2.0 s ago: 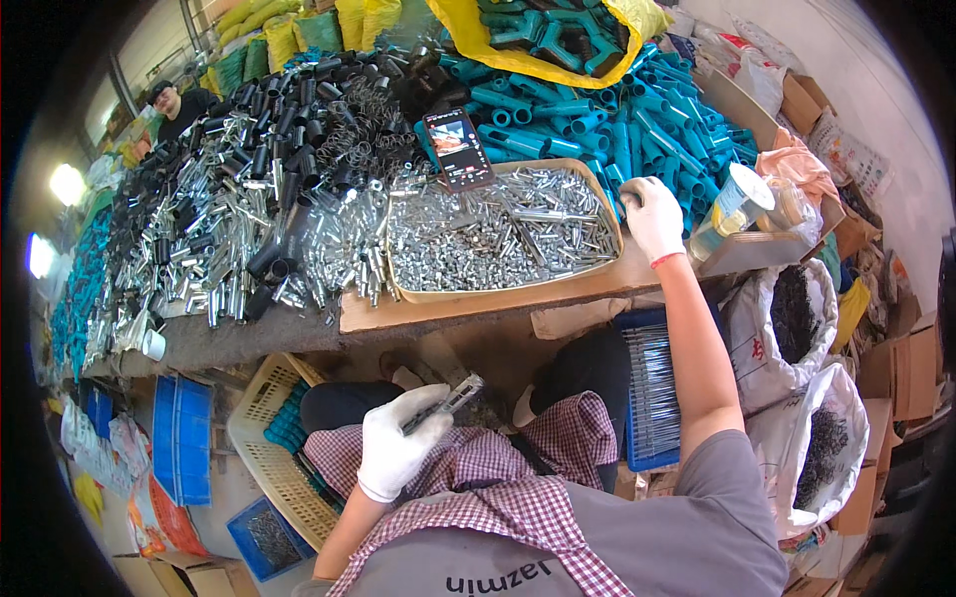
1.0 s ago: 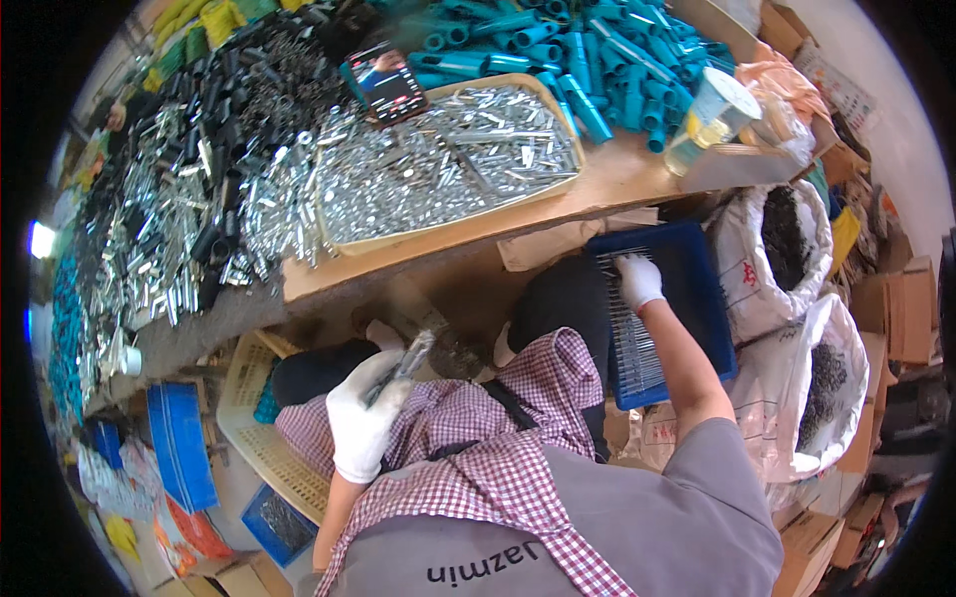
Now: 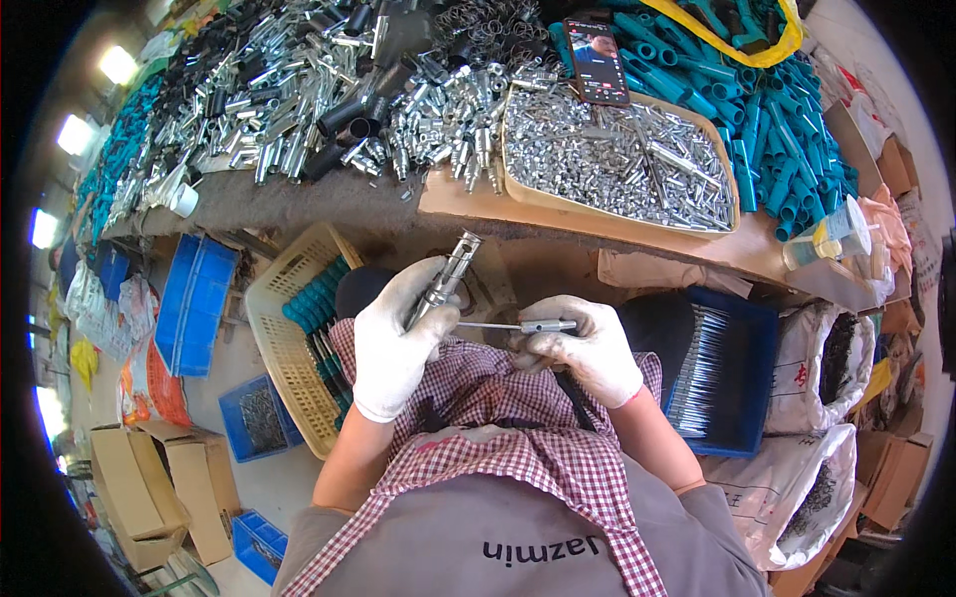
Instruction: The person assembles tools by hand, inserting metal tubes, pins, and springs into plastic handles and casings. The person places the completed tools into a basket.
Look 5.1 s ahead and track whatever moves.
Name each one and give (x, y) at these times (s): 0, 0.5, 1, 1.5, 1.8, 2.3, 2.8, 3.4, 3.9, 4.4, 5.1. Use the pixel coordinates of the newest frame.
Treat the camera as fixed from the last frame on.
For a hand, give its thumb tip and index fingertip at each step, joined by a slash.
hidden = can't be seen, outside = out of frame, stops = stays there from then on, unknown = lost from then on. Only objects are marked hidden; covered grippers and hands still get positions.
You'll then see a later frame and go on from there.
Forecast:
slotted steel tube assembly: (444, 281) (454, 310) (485, 336) (495, 346) (496, 344) (519, 332) (499, 323) (480, 303) (461, 326) (470, 375) (536, 322)
thin steel pin with thick end: (518, 325) (583, 288) (575, 310) (579, 328) (557, 326) hidden hidden hidden hidden hidden hidden
teal slotted plastic casing: hidden hidden hidden hidden hidden hidden hidden (626, 334) (571, 318) (526, 367) (529, 328)
left hand: (456, 307)/(439, 266) (464, 341)/(454, 295) (483, 364)/(485, 322) (494, 374)/(497, 331) (499, 371)/(499, 330) (525, 353)/(521, 316) (496, 345)/(492, 315) (484, 332)/(478, 293) (462, 351)/(460, 312) (506, 408)/(509, 341) (519, 366)/(517, 310)
right hand: (537, 338)/(523, 320) (608, 300)/(605, 294) (575, 324)/(573, 305) (568, 341)/(564, 324) (566, 326)/(546, 306) (582, 288)/(526, 284) (733, 177)/(745, 177) (642, 333)/(635, 291) (585, 341)/(566, 310) (541, 370)/(525, 348) (615, 163)/(617, 162)

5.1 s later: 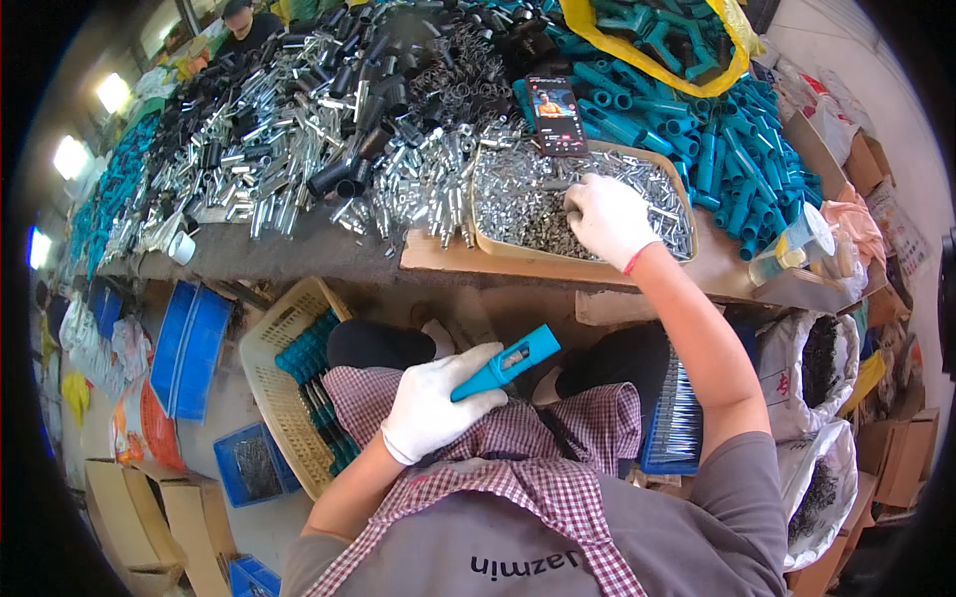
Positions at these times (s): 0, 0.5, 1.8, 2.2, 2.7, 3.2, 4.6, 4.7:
slotted steel tube assembly: (511, 360) (486, 359) (496, 358) (494, 360) (491, 363) (488, 365) hidden hidden
teal slotted plastic casing: (505, 366) (471, 367) (482, 366) (475, 373) (484, 375) (487, 367) (485, 377) (486, 379)
left hand: (499, 400)/(493, 350) (477, 391)/(472, 349) (475, 392)/(472, 359) (476, 394)/(473, 367) (481, 404)/(485, 356) (483, 393)/(474, 352) (489, 397)/(490, 319) (487, 398)/(488, 320)
right hand: (576, 209)/(578, 208) (509, 353)/(504, 344) (527, 359)/(526, 347) (508, 372)/(504, 360) (498, 383)/(502, 381) (554, 230)/(565, 224) (496, 364)/(496, 355) (496, 372)/(496, 358)

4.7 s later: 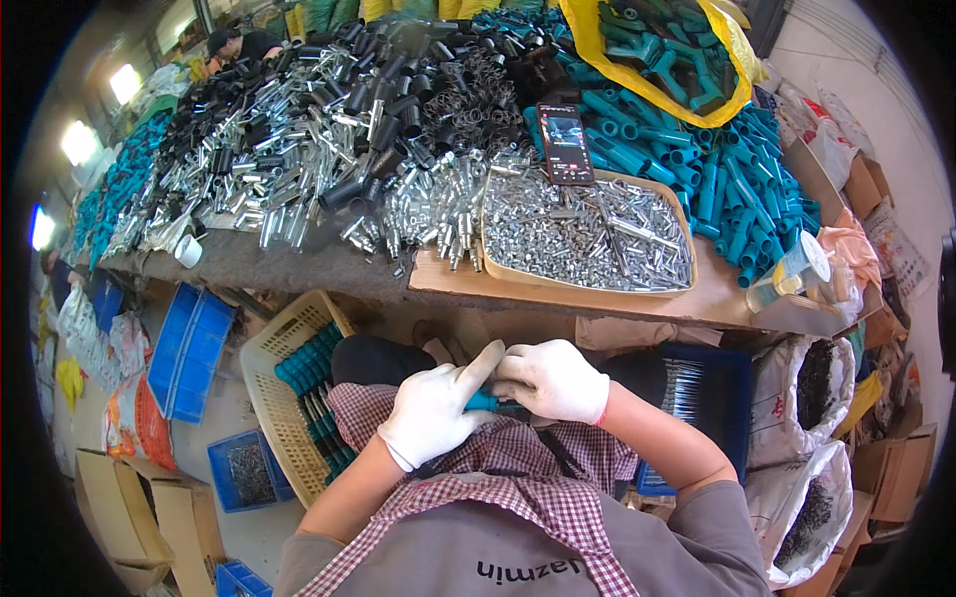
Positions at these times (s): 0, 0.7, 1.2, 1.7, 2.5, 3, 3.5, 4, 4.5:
slotted steel tube assembly: hidden (503, 376) (489, 372) (471, 357) (426, 413) (384, 412) (369, 418) (384, 404) hidden
teal slotted plastic casing: (490, 400) (495, 380) (483, 373) (479, 353) (440, 343) (371, 338) (350, 351) (382, 335) (476, 383)
black grip sleeve: hidden hidden hidden hidden hidden hidden (351, 198) (413, 269) (490, 346)
left hand: (490, 418)/(494, 344) (491, 408)/(482, 364) (481, 404)/(470, 368) (466, 385)/(460, 354) (433, 370)/(435, 338) (352, 356)/(381, 338) (330, 366)/(352, 352) (369, 348)/(384, 330) (485, 371)/(493, 338)
right hand: (500, 394)/(500, 381) (520, 350)/(516, 333) (557, 242)/(563, 239) (546, 253)/(554, 245) (449, 351)/(458, 337) (389, 297)/(391, 279) (363, 214)/(375, 194) (428, 266)/(428, 246) (501, 361)/(507, 308)

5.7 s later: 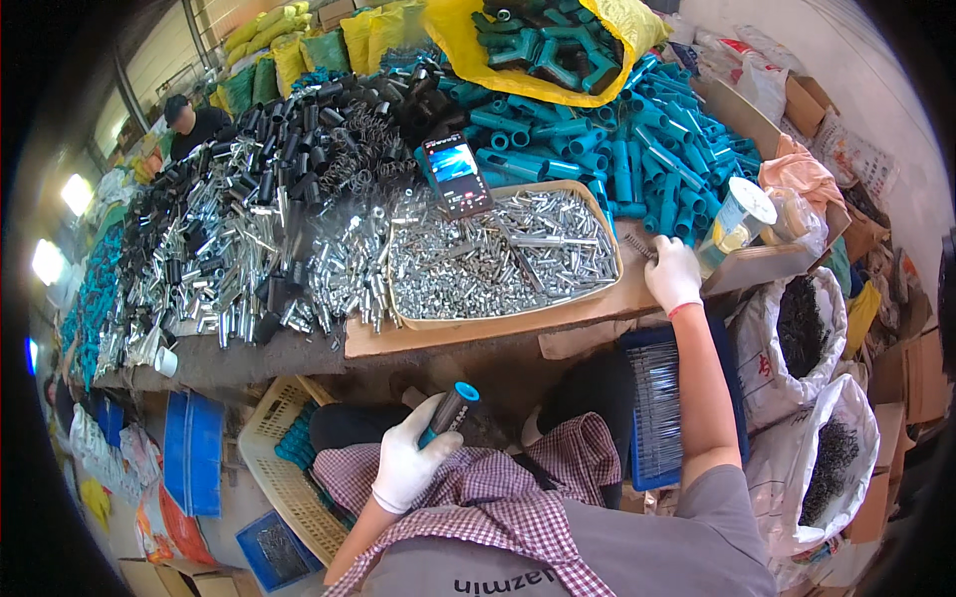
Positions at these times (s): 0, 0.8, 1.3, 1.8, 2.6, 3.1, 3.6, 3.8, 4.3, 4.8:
teal slotted plastic casing: (445, 418) (411, 403) (415, 351) (425, 336) (426, 364) (392, 429) (434, 440) (427, 443) (424, 475) (420, 450)
black grip sleeve: (451, 412) (420, 396) (418, 347) (417, 342) (431, 357) (395, 422) (440, 434) (436, 434) (436, 472) (433, 446)
coil spring: (639, 245) hidden hidden hidden hidden (409, 373) (468, 396) hidden hidden hidden
teal and black pistol handle: hidden hidden hidden (518, 61) (528, 126) (567, 125) (514, 316) (476, 345) (504, 416) (510, 440)
teal and black pistol handle: hidden hidden hidden hidden (596, 189) (530, 194) stops
left hand: (455, 438)/(444, 396) (436, 425)/(413, 374) (429, 370)/(412, 336) (430, 362)/(409, 318) (442, 388)/(420, 339) (409, 451)/(394, 406) (449, 467)/(431, 415) (448, 471)/(428, 419) (429, 501)/(435, 464) (426, 473)/(417, 433)
right hand: (650, 259)/(654, 247) (444, 381)/(436, 367) (560, 72)/(570, 59) (534, 67)/(526, 45) (556, 138)/(543, 110) (554, 131)/(552, 120) (552, 298)/(502, 304) (518, 321)/(468, 336) (494, 472)/(458, 456) (497, 399)/(475, 387)

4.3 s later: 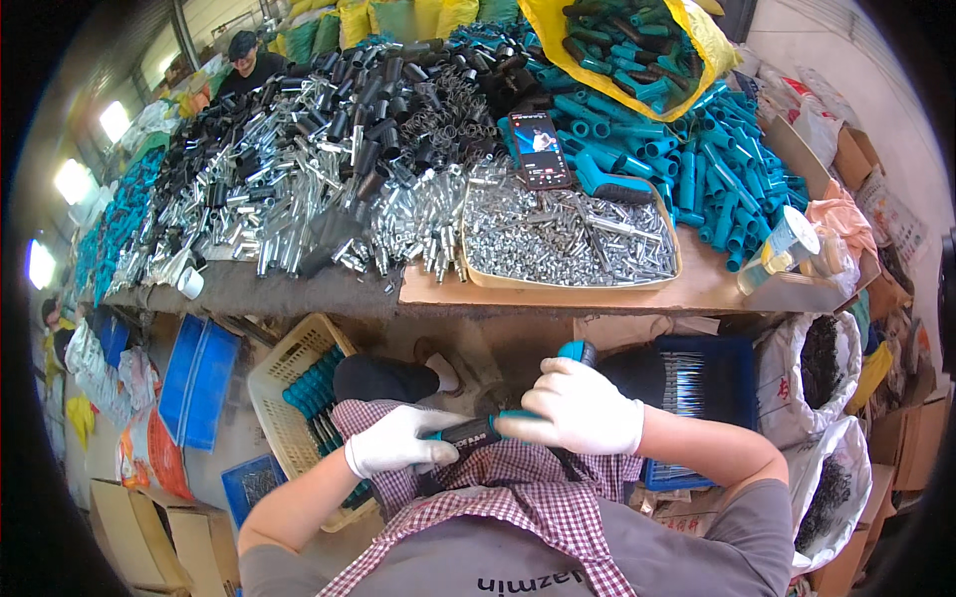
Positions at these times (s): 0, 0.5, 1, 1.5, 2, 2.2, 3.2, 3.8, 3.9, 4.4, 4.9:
slotted steel tube assembly: hidden hidden hidden hidden hidden hidden (470, 365) (466, 400) (466, 401) (458, 392) (467, 400)
teal slotted plastic casing: (456, 434) (458, 408) (463, 454) (443, 430) (436, 411) (474, 443) (502, 383) (499, 403) (499, 406) (490, 400) (500, 406)
black grip sleeve: (469, 433) (471, 406) (476, 452) (455, 423) (441, 405) (485, 438) hidden hidden hidden hidden hidden
teal and black pistol handle: (556, 382) (555, 408) (546, 423) (491, 406) (497, 366) (541, 408) (586, 398) (615, 386) stops
short steel nozzle: hidden hidden hidden hidden hidden hidden (426, 342) (431, 389) (430, 391) (421, 383) (424, 393)
left hand: (459, 461)/(467, 426) (460, 432)/(457, 391) (459, 458)/(448, 436) (452, 439)/(442, 423) (465, 429)/(454, 407) (471, 458)/(462, 441) (397, 324)/(409, 323) (431, 385)/(435, 382) (428, 383)/(431, 379) (419, 379)/(423, 375) (430, 390)/(429, 378)
right hand: (535, 438)/(504, 416) (559, 359)/(528, 351) (541, 370)/(527, 345) (509, 403)/(485, 374) (552, 372)/(533, 353) (534, 370)/(522, 363) (487, 397)/(480, 350) (497, 418)/(482, 382) stops

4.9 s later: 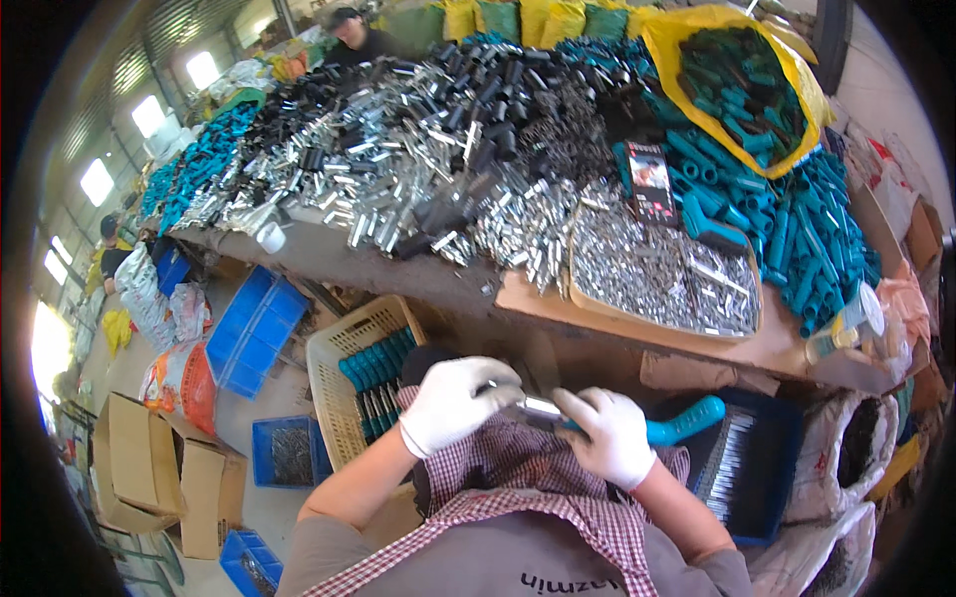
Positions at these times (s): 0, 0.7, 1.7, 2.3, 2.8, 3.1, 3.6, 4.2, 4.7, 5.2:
slotted steel tube assembly: (542, 410) (541, 392) (555, 400) (544, 381) (547, 387) (556, 420) (553, 410) (555, 432) (558, 397) (536, 405)
teal slotted plastic casing: (572, 422) (572, 405) (589, 412) (583, 409) (578, 406) (585, 428) (583, 423) (583, 438) (585, 414) (566, 419)
teal and black pistol handle: (681, 425) (698, 413) (679, 412) (705, 411) (699, 416) (673, 433) (696, 435) (658, 434) (670, 446) (638, 428)
short steel nozzle: (505, 396) (501, 381) (519, 387) (512, 369) (503, 368) (522, 404) (511, 390) (522, 420) (464, 269) (477, 269)
left hand: (513, 394)/(512, 382) (514, 393)/(509, 375) (521, 414)/(532, 378) (520, 369)/(522, 369) (514, 377)/(513, 365) (522, 417)/(534, 398) (526, 396)/(524, 386) (521, 432)/(532, 414) (464, 281)/(465, 264) (456, 259)/(464, 246)
right hand: (568, 432)/(558, 393) (571, 418)/(562, 374) (560, 425)/(559, 396) (554, 407)/(567, 381) (551, 418)/(565, 381) (565, 443)/(556, 422) (553, 439)/(562, 411) (560, 452)/(550, 428) (555, 420)/(567, 397) (537, 428)/(542, 401)

